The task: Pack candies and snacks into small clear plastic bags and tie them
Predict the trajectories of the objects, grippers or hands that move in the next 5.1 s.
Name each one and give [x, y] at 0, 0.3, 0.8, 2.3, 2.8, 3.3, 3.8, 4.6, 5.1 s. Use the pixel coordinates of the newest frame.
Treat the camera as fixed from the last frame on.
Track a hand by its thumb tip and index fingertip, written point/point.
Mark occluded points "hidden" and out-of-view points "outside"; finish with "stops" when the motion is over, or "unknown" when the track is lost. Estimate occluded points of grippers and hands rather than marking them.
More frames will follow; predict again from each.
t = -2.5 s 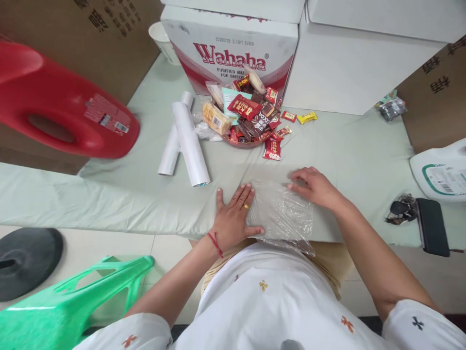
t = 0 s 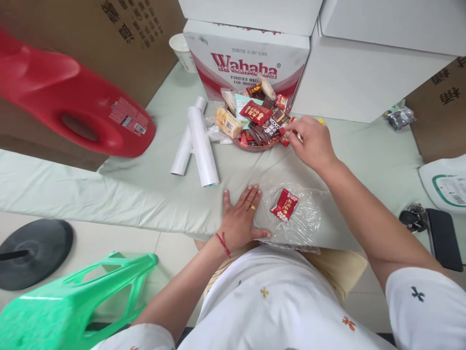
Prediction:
clear plastic wrap sheet: [291, 217] [291, 217] [291, 217] [291, 217] [291, 217] [291, 217] [291, 217] [282, 212] [282, 211]
red and cream snack packet: [256, 112] [251, 112] [290, 186] [274, 116] [259, 115] stops
dark brown chocolate packet: [259, 133] [259, 133] [259, 133] [259, 133] [279, 167] [297, 163] [292, 210] [287, 203] [278, 211]
right hand: [287, 132]/[283, 131] [251, 123]/[256, 108] [297, 188]/[281, 182] [285, 110]/[285, 114] [283, 164]/[273, 154] [296, 168]/[295, 164] [294, 202]/[290, 205] [283, 207]/[290, 190] [279, 222]/[277, 215]

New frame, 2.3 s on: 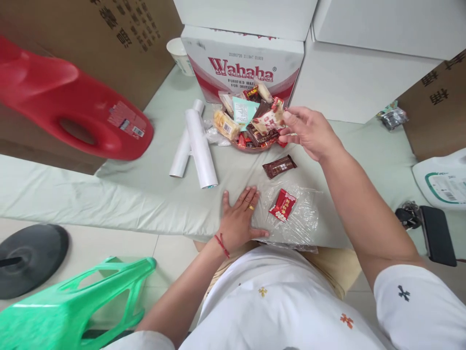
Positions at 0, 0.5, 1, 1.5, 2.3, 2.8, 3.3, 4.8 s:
clear plastic wrap sheet: [291, 216] [291, 216] [291, 216] [291, 216] [280, 212] [280, 211] [279, 210] [292, 210]
red and cream snack packet: [271, 119] [257, 118] stops
dark brown chocolate packet: [279, 166] [276, 167] [293, 164] [290, 209] [286, 204] [278, 212] [289, 218] [286, 211]
right hand: [281, 113]/[281, 117] [281, 166]/[270, 156] [293, 168]/[293, 165] [292, 202]/[289, 205] [281, 207]/[288, 191] [278, 222]/[275, 216] [283, 219]/[278, 202] [284, 225]/[285, 207]

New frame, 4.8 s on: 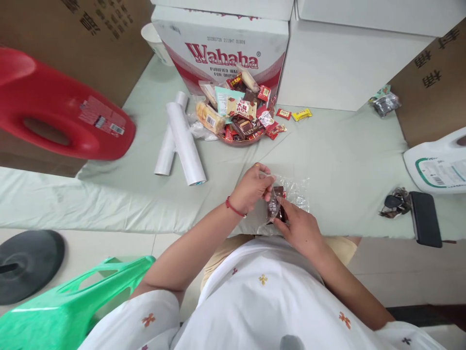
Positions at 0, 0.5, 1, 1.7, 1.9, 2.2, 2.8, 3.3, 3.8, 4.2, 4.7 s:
clear plastic wrap sheet: [282, 202] [286, 204] [291, 205] [290, 207] [287, 205] [285, 203] [278, 201] [276, 192] [278, 198] [281, 206] [283, 215]
dark brown chocolate packet: [277, 203] [280, 208] [284, 211] [281, 202] hidden hidden hidden [276, 192] [277, 199] [280, 210] [281, 208]
left hand: [274, 177]/[271, 173] [291, 191]/[286, 184] [288, 207]/[293, 205] [290, 217]/[298, 212] [288, 215]/[302, 204] [291, 212]/[302, 190] [284, 216]/[290, 192] [283, 195]/[269, 171] [280, 184]/[276, 188] [273, 218]/[289, 198] [268, 211]/[284, 204]
right hand: [275, 218]/[276, 199] [296, 214]/[291, 207] [287, 241]/[281, 245] [303, 210]/[305, 206] [299, 212]/[298, 214] [295, 214]/[294, 219] [276, 214]/[274, 217] [276, 217]/[274, 216] [277, 218]/[274, 219] [277, 220]/[273, 215] [306, 228]/[301, 219]

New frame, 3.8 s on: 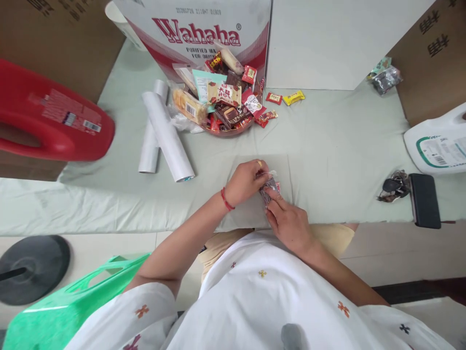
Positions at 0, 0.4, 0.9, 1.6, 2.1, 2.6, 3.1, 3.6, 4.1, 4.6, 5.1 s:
clear plastic wrap sheet: [270, 190] [273, 197] [276, 206] [276, 210] [277, 207] [278, 208] [277, 207] [279, 205] [274, 203] stops
dark brown chocolate packet: [269, 191] [273, 201] stops
left hand: [271, 175]/[267, 179] [265, 211]/[281, 188] [261, 203]/[277, 195] [265, 216]/[277, 196] [274, 212]/[276, 195] [274, 211]/[276, 194] [275, 212]/[276, 194] [278, 223]/[276, 194] [272, 223]/[278, 196] [273, 216]/[276, 194] [274, 214]/[275, 197]
right hand: [270, 210]/[267, 211] [269, 212]/[266, 207] [300, 218]/[294, 209] [282, 233]/[279, 233] [281, 229]/[278, 225] [279, 243]/[285, 234] [279, 240]/[278, 241] [297, 229]/[307, 219] [283, 233]/[273, 226] [288, 228]/[277, 220] [287, 231]/[278, 230]

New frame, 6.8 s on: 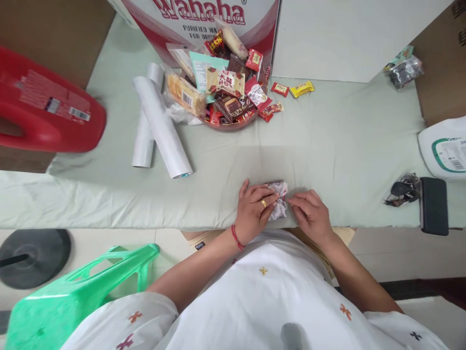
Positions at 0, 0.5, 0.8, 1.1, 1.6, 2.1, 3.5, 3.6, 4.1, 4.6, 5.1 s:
clear plastic wrap sheet: [277, 199] [275, 200] [275, 200] [281, 193] [278, 192] [413, 131] hidden hidden hidden hidden hidden
small red snack packet: hidden hidden hidden [281, 198] [278, 192] [410, 131] hidden hidden hidden hidden hidden
dark brown chocolate packet: [275, 197] [274, 197] [275, 197] [281, 189] hidden hidden hidden hidden hidden hidden hidden
folded translucent plastic sheet: hidden hidden hidden hidden hidden hidden [173, 110] [166, 118] [274, 174] [272, 164] [272, 163]
left hand: [275, 202]/[280, 198] [271, 200]/[279, 196] [272, 195]/[277, 193] [255, 195]/[274, 187] [275, 191]/[276, 191] [257, 199]/[262, 199] [177, 114]/[171, 117] [167, 119]/[163, 120] [277, 163]/[266, 174] [266, 156]/[267, 163] [268, 157]/[265, 171]
right hand: [296, 204]/[284, 197] [288, 214]/[281, 194] [286, 206]/[273, 192] [287, 202]/[277, 191] [281, 204]/[280, 193] [420, 122]/[432, 128] [321, 193]/[318, 195] [321, 193]/[319, 195] [283, 186]/[284, 172] [277, 168]/[279, 176] [281, 174]/[277, 173]

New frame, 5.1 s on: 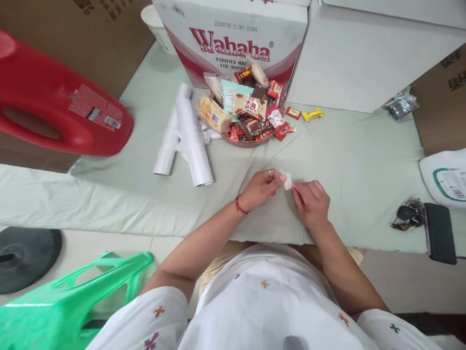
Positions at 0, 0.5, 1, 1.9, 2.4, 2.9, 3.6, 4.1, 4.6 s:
folded translucent plastic sheet: [286, 180] [291, 181] [290, 180] [292, 177] [289, 185] [282, 179] [303, 190] [308, 187] [282, 189]
left hand: [286, 174]/[279, 186] [289, 182]/[283, 190] [292, 185]/[279, 180] [285, 175]/[277, 171] [280, 171]/[276, 172] [289, 178]/[280, 184] [280, 180]/[272, 185] [275, 180]/[271, 182] [276, 181]/[273, 184]
right hand: [294, 190]/[289, 189] [300, 176]/[298, 180] [300, 185]/[296, 184] [296, 179]/[295, 181] [301, 184]/[301, 186] [286, 199]/[281, 197] [334, 188]/[332, 191] [347, 180]/[349, 179] [289, 193]/[286, 191]

